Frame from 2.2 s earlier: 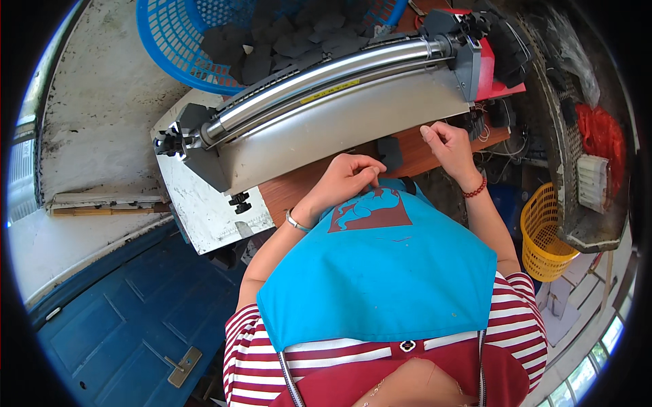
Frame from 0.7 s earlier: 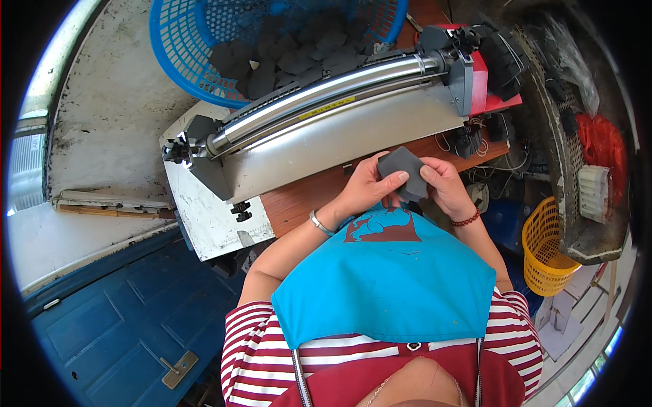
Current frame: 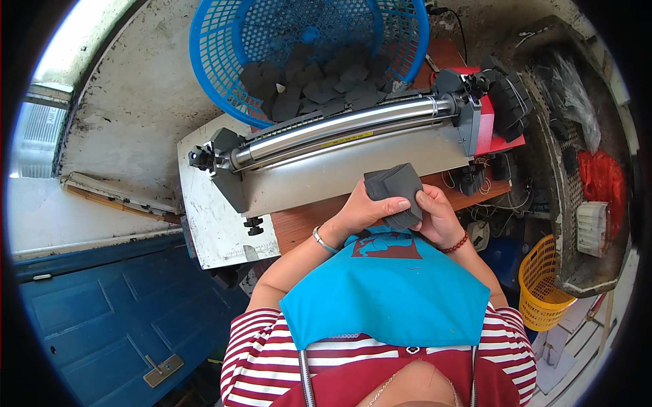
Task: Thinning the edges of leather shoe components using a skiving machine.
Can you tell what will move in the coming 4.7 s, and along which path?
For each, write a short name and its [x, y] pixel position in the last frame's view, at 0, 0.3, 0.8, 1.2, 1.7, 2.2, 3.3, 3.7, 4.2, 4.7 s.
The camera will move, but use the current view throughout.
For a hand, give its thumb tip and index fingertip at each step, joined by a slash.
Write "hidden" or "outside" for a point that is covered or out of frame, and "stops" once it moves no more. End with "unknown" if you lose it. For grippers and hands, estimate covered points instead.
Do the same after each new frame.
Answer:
stack of dark leather pieces: [395, 193] [404, 178] [389, 183] [367, 179] [354, 175] [331, 170] [313, 173] [312, 173] [321, 170] [318, 172]
left hand: [405, 195]/[407, 189] [399, 193]/[393, 182] [399, 189]/[404, 177] [377, 179]/[380, 173] [359, 177]/[361, 171] [334, 174]/[338, 167] [325, 173]/[331, 168] [327, 174]/[331, 169] stops
right hand: [419, 195]/[404, 194] [406, 192]/[400, 181] [405, 191]/[395, 191] [399, 182]/[401, 179] [389, 175]/[390, 174] [383, 140]/[391, 154] [375, 155]/[386, 169] [356, 169]/[367, 184] [348, 172]/[362, 187] [345, 169]/[357, 183]

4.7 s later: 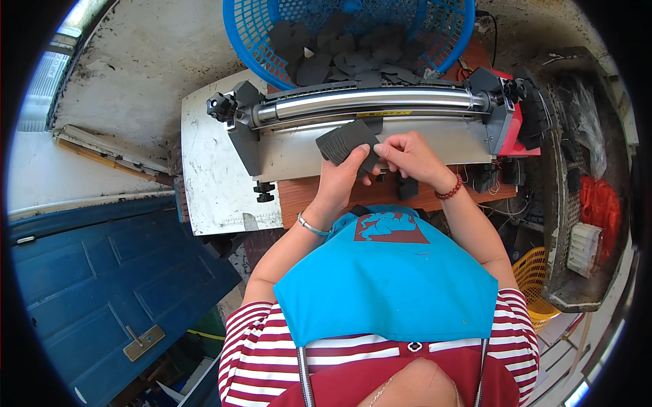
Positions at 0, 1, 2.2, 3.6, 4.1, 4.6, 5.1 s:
left hand: [364, 146]/[368, 145] [358, 147]/[366, 146] [352, 149]/[360, 143] [349, 146]/[363, 149] [346, 145]/[360, 149] [337, 141]/[353, 144] [332, 146]/[348, 150]
right hand: [378, 144]/[385, 161] [383, 149]/[388, 168] [383, 126]/[392, 146] [383, 148]/[387, 166] [386, 145]/[388, 165] [377, 131]/[387, 149] [385, 145]/[394, 162]

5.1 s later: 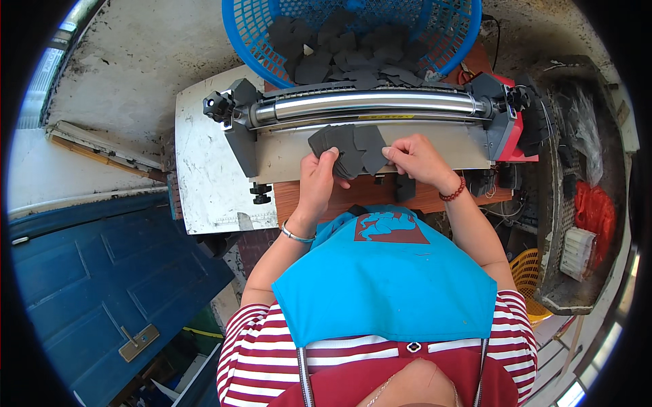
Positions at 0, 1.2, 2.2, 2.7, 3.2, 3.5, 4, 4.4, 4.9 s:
stack of dark leather pieces: [339, 148] [349, 151] [341, 149] [344, 149] [345, 149] [344, 152] [353, 157] stops
left hand: [332, 148]/[348, 152] [341, 151]/[358, 155] [334, 148]/[347, 155] [340, 147]/[352, 159] [334, 146]/[349, 158] [336, 150]/[348, 162] [347, 156]/[354, 164] [345, 156]/[350, 168] [345, 155]/[352, 163]
right hand: [385, 148]/[393, 165] [383, 155]/[390, 173] [377, 135]/[389, 152] [381, 133]/[392, 149] [381, 150]/[390, 165] [392, 136]/[399, 147] [482, 178]/[493, 165] [470, 171]/[474, 175] [473, 168]/[476, 169]

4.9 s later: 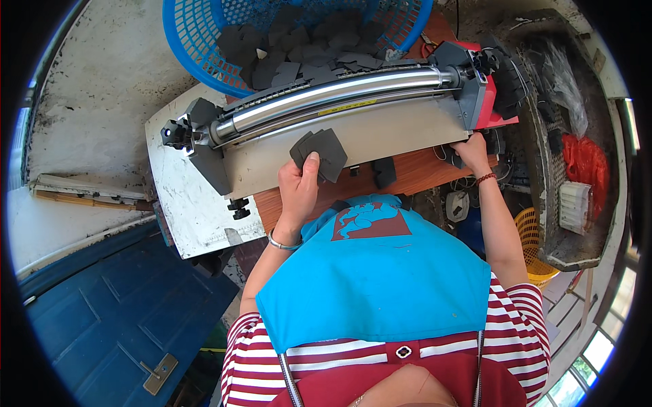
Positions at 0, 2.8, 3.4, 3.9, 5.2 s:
right hand: [451, 140]/[455, 140] [452, 143]/[454, 144] [450, 140]/[454, 144] [467, 155]/[475, 149] [349, 149]/[357, 161]

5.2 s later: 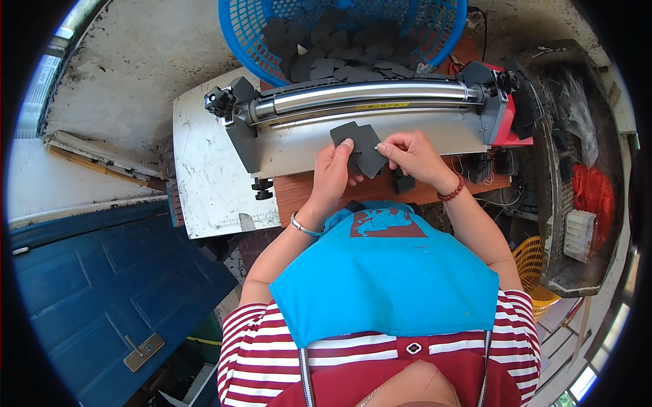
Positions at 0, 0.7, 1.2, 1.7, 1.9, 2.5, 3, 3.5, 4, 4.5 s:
stack of dark leather pieces: [357, 144] [383, 138] hidden hidden hidden hidden hidden hidden hidden hidden
stack of dark leather pieces: [404, 182] [404, 182] [404, 182] [401, 176] [401, 180] [397, 177] [396, 177] [397, 179] [400, 180] [414, 191]
left hand: [345, 141]/[359, 150] [358, 145]/[372, 149] [395, 200]/[398, 193] [402, 195]/[395, 177] [401, 193]/[393, 179] [390, 183]/[388, 179] [386, 179]/[388, 180] [388, 183]/[388, 181] [389, 184]/[388, 184] [410, 190]/[411, 186]
right hand: [380, 145]/[384, 158] [394, 137]/[402, 150] [412, 182]/[415, 188] [401, 188]/[411, 184] [399, 190]/[409, 181] [393, 189]/[401, 179] [391, 189]/[397, 176] [400, 184]/[405, 171] [407, 180]/[410, 172] [424, 188]/[414, 185]

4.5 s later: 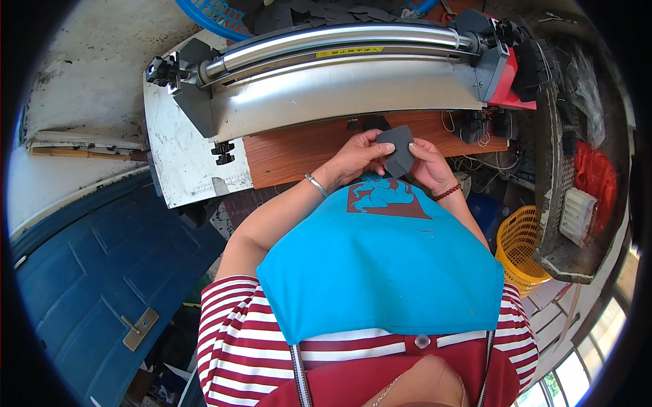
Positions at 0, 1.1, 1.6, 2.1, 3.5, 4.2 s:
stack of dark leather pieces: [396, 149] [361, 102] [326, 98] [324, 97] [322, 94] [313, 91]
left hand: [390, 147]/[392, 142] [349, 94]/[362, 100] [325, 91]/[334, 96] [317, 94]/[322, 96] [307, 90]/[322, 94] [295, 83]/[315, 90]
right hand: [407, 146]/[396, 142] [399, 112]/[405, 122] [385, 96]/[390, 115] [374, 94]/[378, 113] [358, 87]/[374, 107] [361, 88]/[373, 104]

